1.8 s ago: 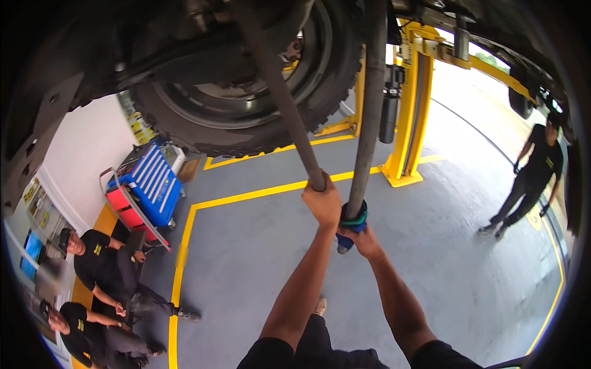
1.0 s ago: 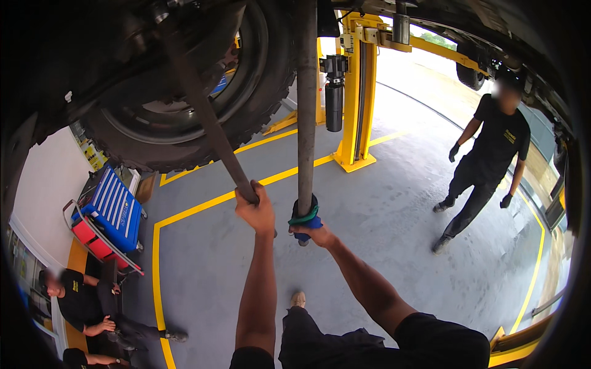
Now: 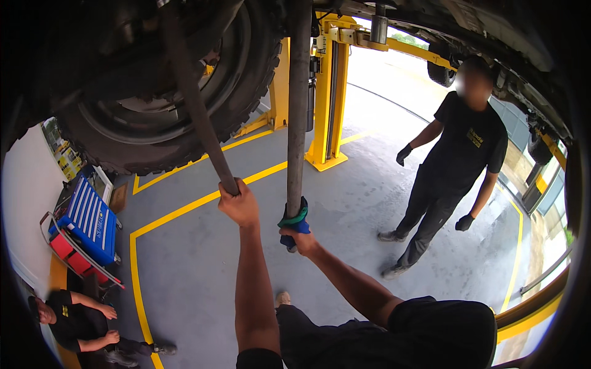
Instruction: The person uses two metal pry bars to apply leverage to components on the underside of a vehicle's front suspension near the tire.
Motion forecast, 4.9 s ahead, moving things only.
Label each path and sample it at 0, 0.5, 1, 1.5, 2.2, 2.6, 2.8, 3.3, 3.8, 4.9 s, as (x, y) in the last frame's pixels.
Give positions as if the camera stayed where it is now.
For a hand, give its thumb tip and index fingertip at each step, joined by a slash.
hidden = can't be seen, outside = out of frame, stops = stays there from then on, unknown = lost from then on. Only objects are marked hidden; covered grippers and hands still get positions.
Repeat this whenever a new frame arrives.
long metal bar with large socket: (198, 111) (204, 109) (208, 106) (207, 109) (204, 128) (203, 122) (198, 123) (186, 147) (153, 208) (209, 307)
long metal bar with small socket: (297, 111) (302, 111) (310, 116) (322, 131) (330, 151) (326, 119) (324, 116) (337, 116) (338, 112) (339, 106)
bunched blue and green work gloves: (295, 222) (297, 224) (304, 229) (326, 253) (339, 266) (330, 233) (325, 219) (336, 222) (338, 211) (324, 207)
left hand: (235, 180)/(234, 185) (236, 177)/(234, 183) (237, 176)/(235, 181) (235, 174)/(233, 180) (227, 175)/(223, 180) (227, 160)/(228, 169) (224, 152)/(224, 166) (212, 169)/(209, 185) (200, 213)/(204, 232) (215, 290)/(222, 302)
right hand: (280, 231)/(283, 222) (284, 234)/(287, 227) (288, 240)/(292, 232) (308, 266)/(312, 256) (320, 282)/(324, 273) (308, 243)/(312, 240) (305, 225)/(309, 220) (318, 229)/(323, 221) (323, 226)/(324, 209) (310, 217)/(314, 202)

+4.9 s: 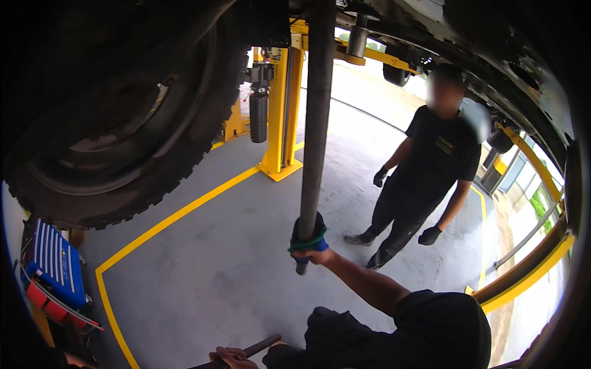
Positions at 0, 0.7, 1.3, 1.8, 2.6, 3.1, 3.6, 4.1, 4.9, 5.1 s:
long metal bar with large socket: (217, 363) (244, 355) outside outside outside outside outside outside outside outside
long metal bar with small socket: (316, 129) (310, 144) (206, 251) outside outside hidden hidden hidden hidden hidden
bunched blue and green work gloves: (308, 240) (340, 235) (271, 284) (279, 354) outside outside outside hidden hidden hidden
left hand: (217, 345)/(228, 355) (246, 329)/(258, 336) outside outside unknown
right hand: (295, 252)/(296, 235) (324, 246)/(328, 238) (273, 296)/(277, 292) (291, 361)/(272, 364) outside outside outside unknown

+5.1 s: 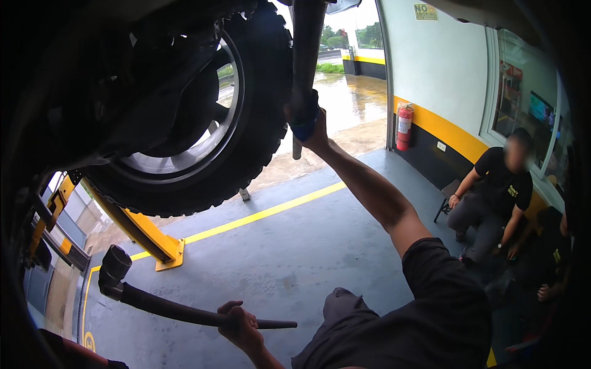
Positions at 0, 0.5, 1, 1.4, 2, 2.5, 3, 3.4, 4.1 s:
long metal bar with large socket: (192, 315) (193, 227) (192, 204) (203, 223) (201, 210) (201, 213) (196, 213) (205, 212) (214, 197)
long metal bar with small socket: (305, 65) (322, 83) (310, 86) (312, 87) (302, 97) (299, 106) (292, 102) (288, 119) (302, 110)
bunched blue and green work gloves: (304, 115) (311, 139) (303, 137) (307, 140) (319, 127) (314, 140) (303, 139) (300, 145) (296, 157)
left hand: (238, 306)/(241, 309) (238, 257)/(239, 265) (236, 222)/(237, 249) (257, 245)/(257, 273) (243, 216)/(249, 240) (240, 214)/(250, 243) (234, 216)/(241, 234) (237, 204)/(246, 227) (234, 211)/(233, 221)
right hand: (286, 112)/(294, 103) (289, 135)/(292, 133) (282, 132)/(287, 140) (283, 136)/(288, 136) (311, 118)/(292, 117) (305, 134)/(287, 130) (288, 137)/(273, 146) (285, 140)/(276, 151) (291, 143)/(281, 152)

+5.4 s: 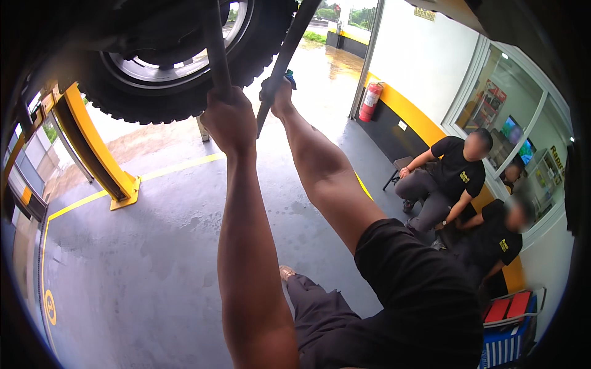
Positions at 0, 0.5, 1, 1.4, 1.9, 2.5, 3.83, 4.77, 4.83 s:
long metal bar with large socket: (219, 69) (221, 66) (231, 59) (240, 51) (212, 76) (187, 76) (152, 194) (147, 265) (143, 263)
long metal bar with small socket: (290, 46) (291, 44) (305, 32) (316, 33) (322, 35) (334, 24) (323, 210) (168, 250) (161, 242)
bunched blue and green work gloves: (282, 83) (283, 85) (279, 83) (288, 76) (308, 63) (331, 53) (342, 220) (219, 262) (231, 253)
left hand: (229, 89)/(228, 95) (240, 84)/(237, 91) (248, 87)/(242, 96) (256, 81)/(246, 94) (236, 88)/(222, 93) (211, 94)/(201, 96) (196, 202)/(193, 205) (199, 267)/(195, 255) (196, 258)/(189, 248)
right hand: (275, 74)/(268, 79) (283, 76)/(276, 81) (286, 69)/(279, 77) (291, 65)/(276, 70) (310, 55)/(295, 60) (329, 42)/(317, 46) (335, 219)/(326, 225) (216, 274)/(209, 268) (222, 276)/(215, 264)

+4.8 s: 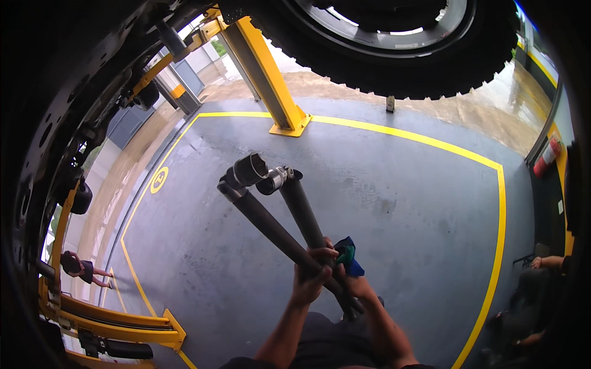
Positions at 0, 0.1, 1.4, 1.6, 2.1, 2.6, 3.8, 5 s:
long metal bar with large socket: (282, 238) (278, 232) (270, 182) (296, 140) (383, 76) (369, 57) (372, 67) (376, 61)
long metal bar with small socket: (309, 226) (308, 224) (302, 119) (272, 129) (229, 137) (220, 143) (214, 93) (198, 89)
bunched blue and green work gloves: (348, 256) (365, 256) (337, 222) (355, 220) (403, 140) (390, 104) (378, 130) (383, 131)
left hand: (330, 269)/(334, 253) (332, 258)/(333, 243) (310, 181)/(322, 172) (286, 159)/(292, 150) (247, 168)/(254, 162) (240, 175)/(245, 168) (222, 117)/(227, 120) (206, 100)/(206, 104)
right hand: (338, 267)/(336, 256) (342, 271)/(343, 256) (317, 213)/(327, 202) (334, 205)/(341, 186) (372, 124)/(361, 129) (364, 91)/(358, 100) (357, 110)/(353, 123) (358, 112)/(357, 124)

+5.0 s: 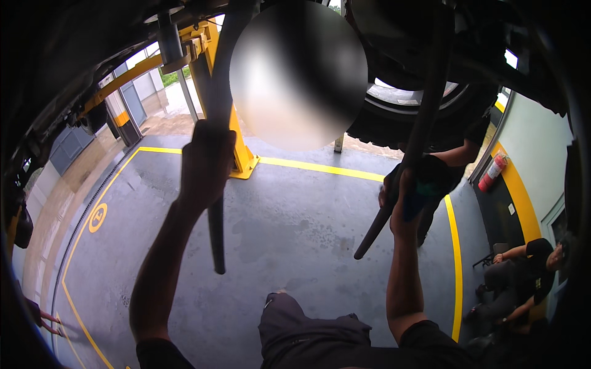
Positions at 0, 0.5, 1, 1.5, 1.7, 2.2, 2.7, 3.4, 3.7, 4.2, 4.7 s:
long metal bar with large socket: (423, 125) (424, 124) (420, 128) (418, 133) (417, 132) (416, 134) (399, 149) (366, 163) (368, 167) (373, 177) (395, 160)
long metal bar with small socket: (218, 115) (211, 115) (219, 114) (243, 105) (226, 96) (246, 97) (252, 104) (260, 112) (264, 114) (282, 146) (295, 91)
bunched blue and green work gloves: (424, 184) (421, 188) (416, 187) (416, 190) (417, 190) (417, 189) (407, 194) (375, 210) (371, 217) (368, 217) (371, 224)
left hand: (231, 133)/(222, 138) (226, 141)/(218, 150) (237, 137)/(226, 145) (261, 131)/(249, 127) (244, 123)/(233, 125) (265, 123)/(251, 121) (278, 117)/(265, 124) (285, 122)/(282, 127) (288, 118)/(285, 133) (290, 123)/(289, 128) (300, 124)/(296, 126)
right hand: (404, 168)/(394, 178) (404, 172)/(391, 178) (398, 172)/(386, 181) (398, 172)/(388, 161) (396, 173)/(390, 159) (394, 172)/(385, 171) (401, 180)/(379, 170) (361, 201)/(344, 191) (349, 199)/(343, 194) (337, 201)/(342, 204) (340, 203)/(342, 214)

